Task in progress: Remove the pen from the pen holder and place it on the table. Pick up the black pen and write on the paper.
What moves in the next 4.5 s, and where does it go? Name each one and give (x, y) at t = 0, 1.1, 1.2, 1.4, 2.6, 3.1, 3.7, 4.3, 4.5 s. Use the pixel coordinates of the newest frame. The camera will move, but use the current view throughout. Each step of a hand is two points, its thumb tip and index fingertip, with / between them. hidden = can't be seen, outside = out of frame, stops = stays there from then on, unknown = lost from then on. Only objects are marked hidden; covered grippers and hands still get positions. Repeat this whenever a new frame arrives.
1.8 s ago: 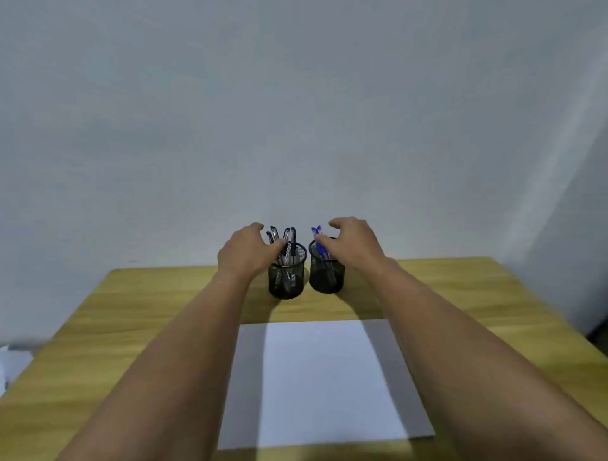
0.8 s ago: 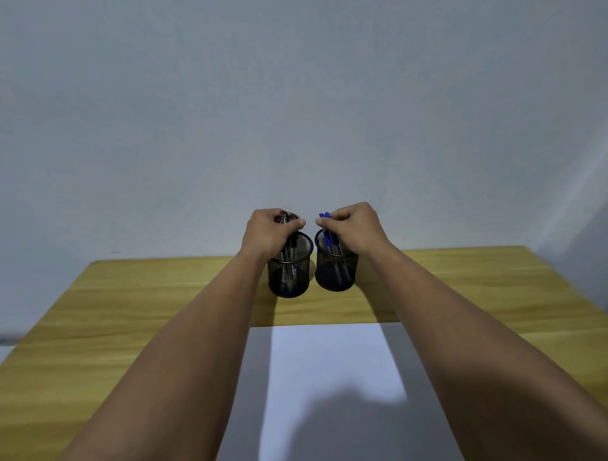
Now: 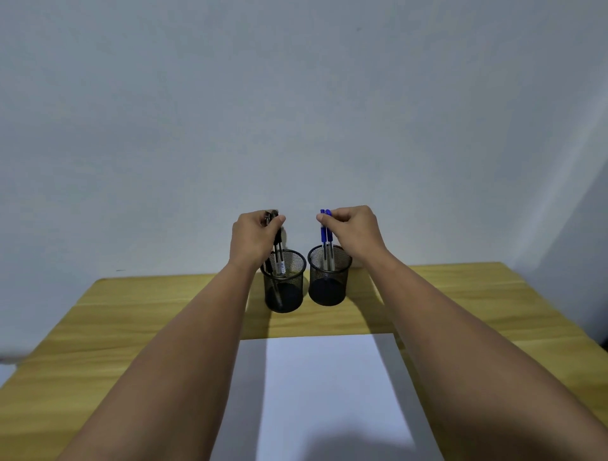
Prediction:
bunch of black pens: (275, 243) (275, 267) (274, 264) (272, 250) (137, 344) (141, 345) (144, 340) stops
black pen: (278, 250) (283, 286) (282, 282) (279, 264) (159, 349) (171, 343) (170, 314) (304, 290) (318, 298)
blue pen: (331, 240) (328, 252) (329, 251) (328, 245) (184, 330) (173, 337) (170, 342) stops
blue pen: (324, 240) (322, 252) (322, 251) (323, 245) (174, 330) (166, 333) (163, 338) stops
left hand: (282, 216)/(282, 224) (285, 238)/(270, 245) (284, 237)/(269, 243) (282, 222)/(268, 229) (159, 303)/(146, 304) (150, 308)/(143, 303) (131, 304)/(133, 271) (267, 311)/(271, 314) (282, 324)/(274, 345)
right hand: (320, 215)/(321, 223) (317, 228)/(318, 233) (317, 227)/(317, 233) (317, 221)/(317, 227) (170, 297)/(188, 305) (156, 314)/(171, 317) (161, 313)/(169, 320) (291, 290)/(290, 300) (312, 290)/(306, 306)

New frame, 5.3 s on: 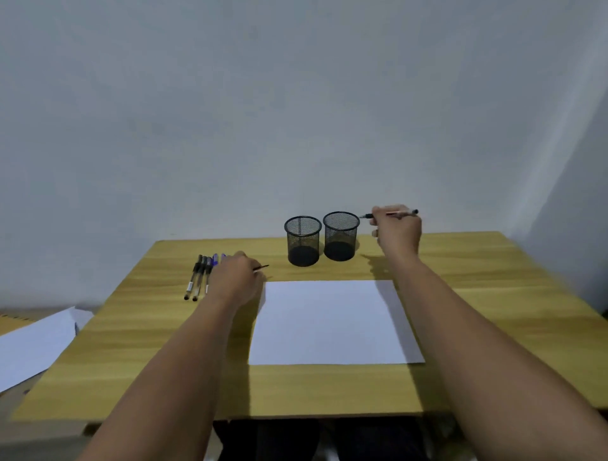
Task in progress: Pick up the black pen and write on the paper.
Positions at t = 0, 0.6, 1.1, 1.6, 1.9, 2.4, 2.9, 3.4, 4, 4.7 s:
black pen: (389, 214) (350, 287) (326, 265) (316, 270) (317, 269) (317, 270) (330, 264) (326, 269) stops
white sheet of paper: (333, 320) (351, 319) stops
left hand: (259, 271)/(259, 274) (283, 296)/(279, 288) (293, 305)/(289, 282) (292, 310)/(289, 280) stops
right hand: (377, 208)/(375, 215) (345, 291)/(344, 283) (314, 251)/(304, 259) (299, 263)/(304, 280) (302, 266)/(309, 283) (303, 268)/(311, 283) (308, 257)/(312, 274) (307, 266)/(315, 281) (306, 269)/(312, 283) (311, 269)/(318, 282)

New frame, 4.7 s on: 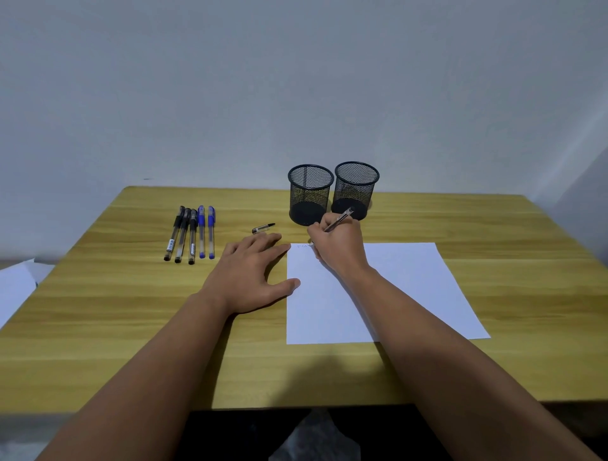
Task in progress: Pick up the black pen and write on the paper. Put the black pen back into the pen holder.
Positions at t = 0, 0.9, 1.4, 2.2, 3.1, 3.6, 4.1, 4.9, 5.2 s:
black pen: (332, 225) (341, 220) (382, 190) (330, 225) (353, 229) (352, 115) (309, 170) (312, 179) (312, 179)
black pen cap: (263, 228) (263, 228) (263, 228) (279, 215) (316, 210) hidden hidden hidden hidden
left hand: (296, 280)/(288, 241) (293, 278)/(287, 240) (286, 257)/(278, 229) (272, 214)/(278, 215) (306, 203)/(312, 212) (314, 174)/(280, 135) (322, 196)/(300, 184) (204, 206)/(199, 193) (197, 223)/(197, 214)
right hand: (316, 227)/(325, 243) (324, 226)/(335, 235) (359, 167)/(360, 189) (328, 229)/(326, 223) (344, 233)/(343, 228) (340, 136)/(342, 134) (309, 162)/(311, 159) (240, 194)/(235, 198) (201, 228)/(218, 228)

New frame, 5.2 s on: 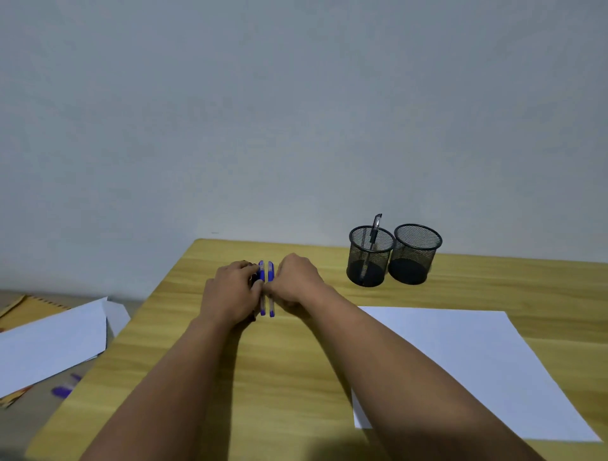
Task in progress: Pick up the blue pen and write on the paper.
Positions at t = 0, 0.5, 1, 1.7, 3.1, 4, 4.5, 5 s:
blue pen: (271, 288) (290, 277) (395, 240) (482, 239) (482, 283) (428, 302) (421, 294) (419, 300)
left hand: (260, 280)/(259, 270) (258, 276)/(260, 261) (343, 247)/(346, 246) (420, 255)/(415, 279) (357, 323)/(345, 307) (369, 356)/(349, 302) stops
right hand: (263, 286)/(279, 286) (282, 278)/(297, 278) (379, 230)/(374, 237) (432, 224)/(420, 244) (434, 261)/(437, 275) (392, 279)/(395, 305) (385, 281)/(394, 302) (383, 288)/(392, 309)

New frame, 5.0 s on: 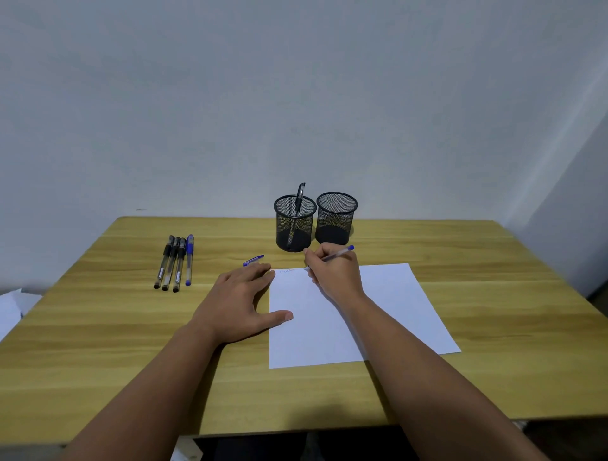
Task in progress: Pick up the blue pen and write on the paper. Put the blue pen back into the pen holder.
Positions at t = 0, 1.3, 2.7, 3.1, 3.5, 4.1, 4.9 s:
blue pen: (331, 257) (331, 256) (334, 254) (336, 253) (358, 250) (373, 220) (333, 247)
blue pen cap: (253, 259) (253, 259) (253, 259) (253, 259) (253, 259) (263, 260) (285, 247)
left hand: (289, 311)/(274, 267) (289, 313)/(274, 268) (289, 313)/(274, 268) (288, 312)/(275, 269) (291, 316)/(276, 269) (261, 262)/(257, 253) (275, 245)/(280, 246)
right hand: (307, 251)/(314, 270) (311, 255)/(317, 271) (321, 254)/(327, 271) (325, 255)/(335, 268) (335, 243)/(340, 257) (370, 209)/(371, 218) (331, 249)/(330, 245)

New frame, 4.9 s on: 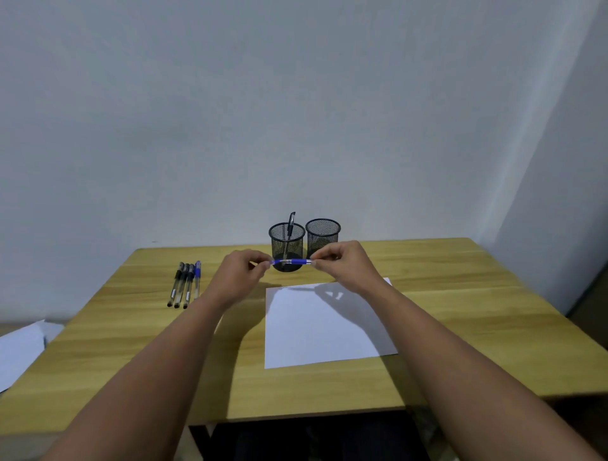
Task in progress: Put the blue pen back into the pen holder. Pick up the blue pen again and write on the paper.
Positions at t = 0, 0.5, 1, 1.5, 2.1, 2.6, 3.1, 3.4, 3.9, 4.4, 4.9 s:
blue pen: (314, 261) (314, 269) (327, 239) (345, 192) (324, 227) (320, 228) stops
blue pen: (198, 280) (198, 280) (198, 280) (198, 280) (198, 280) (196, 280) (195, 280) (206, 277) (261, 240) (333, 231) (372, 241)
blue pen cap: (275, 262) (289, 270) (307, 232) hidden hidden hidden hidden hidden hidden hidden hidden
blue pen cap: hidden hidden hidden hidden hidden hidden hidden hidden hidden (314, 247) (255, 282)
left hand: (267, 262)/(272, 263) (281, 269)/(286, 273) (302, 228)/(305, 238) (330, 224)/(312, 199) (332, 239)/(315, 227) (257, 234)/(250, 224) (188, 280)/(186, 269) (189, 281)/(188, 272) (231, 253)/(235, 246) (313, 253)/(307, 263) (252, 280)/(253, 280)
right hand: (314, 264)/(313, 261) (315, 271)/(315, 267) (325, 245)/(325, 242) (345, 197)/(345, 191) (328, 215)/(331, 207) (293, 208)/(288, 209) (194, 280)/(204, 282) (204, 277)/(211, 272) (261, 238)/(262, 243) (336, 222)/(330, 231) (355, 231)/(361, 244)

